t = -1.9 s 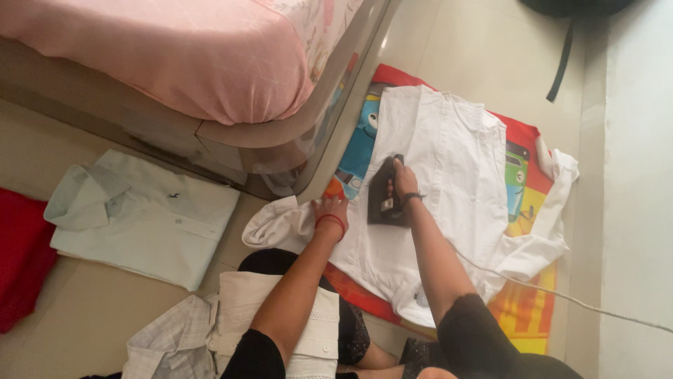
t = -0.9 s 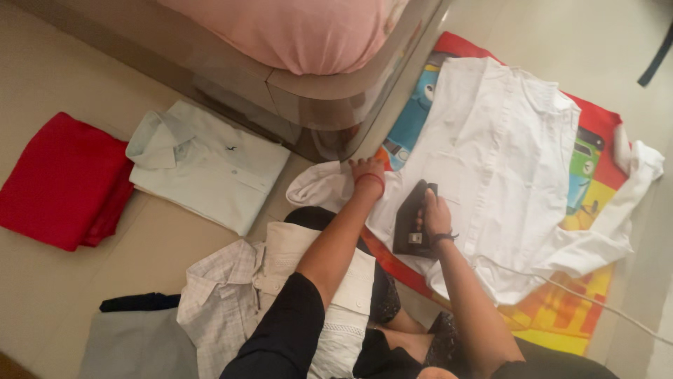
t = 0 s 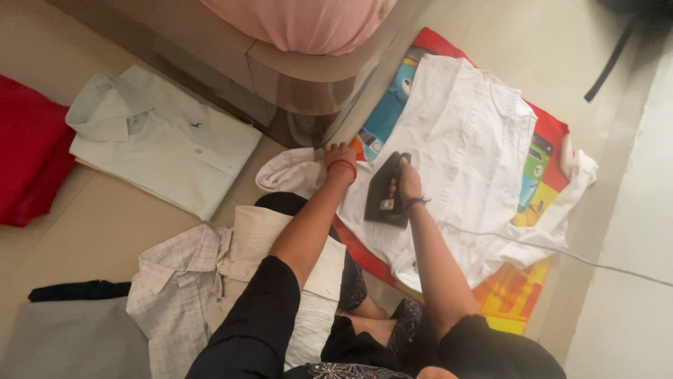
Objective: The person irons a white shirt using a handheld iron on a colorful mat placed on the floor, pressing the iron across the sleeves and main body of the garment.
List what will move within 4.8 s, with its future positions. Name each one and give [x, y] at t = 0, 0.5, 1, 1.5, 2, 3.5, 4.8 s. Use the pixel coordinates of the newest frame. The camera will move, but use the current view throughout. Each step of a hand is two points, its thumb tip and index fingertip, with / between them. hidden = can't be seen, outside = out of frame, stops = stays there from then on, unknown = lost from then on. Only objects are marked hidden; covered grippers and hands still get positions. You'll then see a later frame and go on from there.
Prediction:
black corded iron: [388, 192] [387, 207] [381, 221] [395, 203] [394, 219] [405, 229] [422, 187]
white long-sleeved shirt: [454, 174] [454, 174] [456, 183] [454, 177] [453, 180] [452, 188] [454, 186]
left hand: [347, 154]/[348, 153] [364, 153]/[368, 150] [353, 215]/[347, 209] [349, 218]/[341, 208] [355, 214]/[345, 204] [340, 172]/[340, 159] [360, 170]/[364, 162]
right hand: [404, 158]/[396, 171] [408, 176]/[400, 189] [401, 191]/[393, 203] [417, 173]/[410, 183] [428, 193]/[414, 202] [439, 203]/[426, 211] [448, 156]/[439, 167]

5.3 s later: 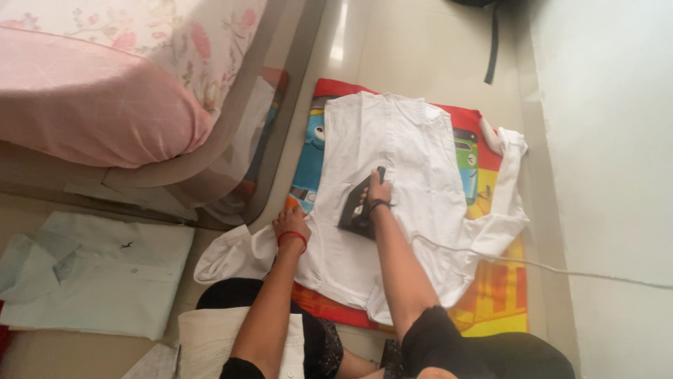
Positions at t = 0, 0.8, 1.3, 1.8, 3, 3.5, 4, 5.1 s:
black corded iron: [361, 205] [364, 225] [363, 178] [368, 151] [360, 173] [358, 202] [358, 157] [343, 177]
left hand: [299, 220]/[299, 211] [328, 150]/[330, 133] [332, 116]/[323, 112] [329, 115]/[320, 108] [310, 233]/[306, 210] [313, 224]/[307, 206] [295, 221]/[297, 216] [300, 214]/[302, 202]
right hand: [374, 170]/[371, 181] [377, 191]/[374, 202] [373, 144]/[371, 156] [375, 115]/[373, 130] [365, 135]/[363, 148] [358, 167]/[359, 186] [361, 122]/[359, 137] [344, 143]/[344, 158]

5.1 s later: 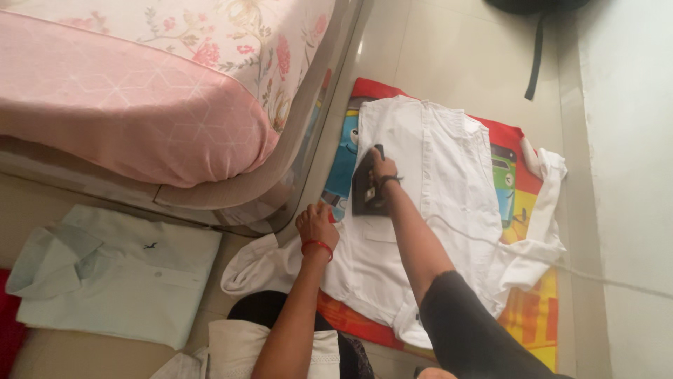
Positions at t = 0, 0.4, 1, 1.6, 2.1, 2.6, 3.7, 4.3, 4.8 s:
black corded iron: [369, 184] [374, 163] [364, 230] [364, 211] [363, 237] [381, 249] [374, 271] [379, 263] [382, 245]
left hand: [326, 221]/[330, 209] [329, 223]/[334, 208] [330, 224]/[332, 198] [329, 221]/[329, 195] [327, 216]/[325, 193] [327, 213]/[327, 192] [334, 219]/[339, 210] [324, 229]/[323, 218] [323, 231]/[322, 218]
right hand: [373, 148]/[371, 164] [379, 128]/[376, 145] [356, 196]/[359, 214] [352, 180]/[357, 195] [352, 208]/[355, 221] [380, 212]/[380, 226] [364, 245]/[369, 256] [371, 234]/[374, 242] [372, 217]/[378, 231]

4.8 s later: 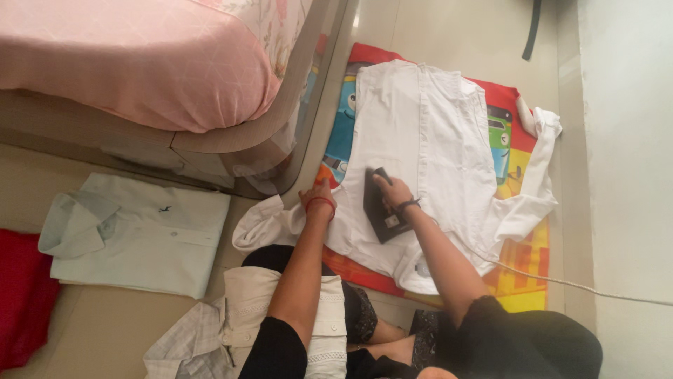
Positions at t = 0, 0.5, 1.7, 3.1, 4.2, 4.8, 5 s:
black corded iron: [384, 205] [389, 188] [399, 156] [392, 122] [380, 100] [371, 138] [371, 143]
left hand: [327, 195]/[325, 184] [327, 197]/[325, 183] [360, 203]/[364, 181] [359, 91]/[354, 91] [357, 68]/[355, 74] [370, 197]/[370, 190] [383, 210]/[381, 194]
right hand: [374, 178]/[379, 192] [386, 154]/[388, 169] [403, 131]/[406, 140] [396, 95]/[397, 103] [378, 74]/[381, 85] [365, 116]/[366, 123] [362, 122]/[363, 128]

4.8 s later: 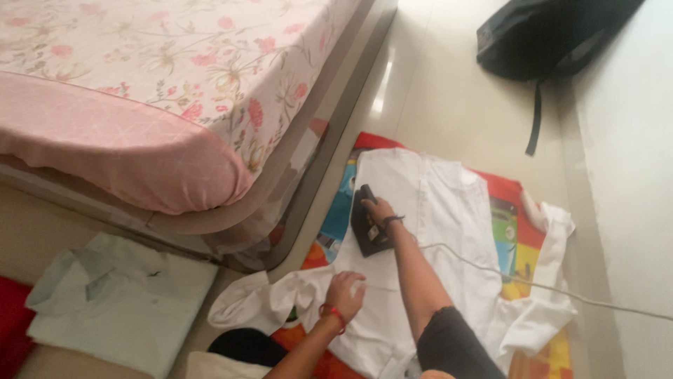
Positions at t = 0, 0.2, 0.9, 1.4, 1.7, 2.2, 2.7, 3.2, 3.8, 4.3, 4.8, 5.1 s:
black corded iron: [370, 223] [370, 228] [381, 177] [384, 212] [380, 199] [381, 181] [400, 177] [386, 179] [411, 182] [409, 183] [410, 216] [410, 189]
left hand: [363, 288]/[363, 279] [377, 303]/[375, 284] [384, 310]/[379, 272] [386, 304]/[382, 271] [387, 303]/[384, 270] [393, 304]/[383, 267] stops
right hand: [364, 202]/[366, 209] [361, 208]/[363, 214] [372, 153]/[384, 157] [378, 197]/[384, 200] [376, 183]/[381, 184] [378, 165]/[382, 167] [400, 156]/[409, 158] [383, 157]/[392, 157] [413, 159]/[423, 162] [412, 158]/[421, 159] [410, 187]/[414, 197] [415, 157]/[416, 165]

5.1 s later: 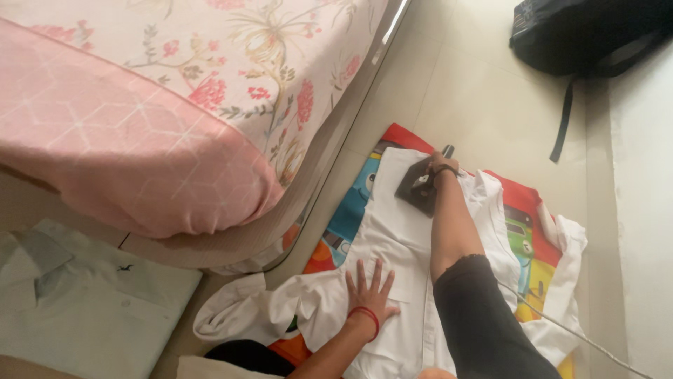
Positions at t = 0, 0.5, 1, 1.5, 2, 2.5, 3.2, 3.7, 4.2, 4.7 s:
black corded iron: [423, 183] [387, 198] [514, 336] [578, 361] [609, 371] [587, 367] [476, 346] [472, 340] [461, 355] [459, 341]
white long-sleeved shirt: [428, 274] [428, 274] [428, 274] [420, 285] [423, 289] [406, 280] [413, 267] [408, 273] [411, 270] [411, 266]
left hand: [400, 312]/[392, 270] [397, 309]/[391, 268] [406, 325]/[402, 296] outside outside outside [431, 376]/outside outside outside outside
right hand: [435, 149]/[434, 158] [383, 169]/[387, 181] [525, 324]/[518, 321] [603, 365]/[591, 364] outside/[620, 377] [617, 375]/[599, 367] [490, 315]/[485, 324] [490, 310]/[486, 318] [473, 324]/[468, 332] [472, 310]/[468, 320]

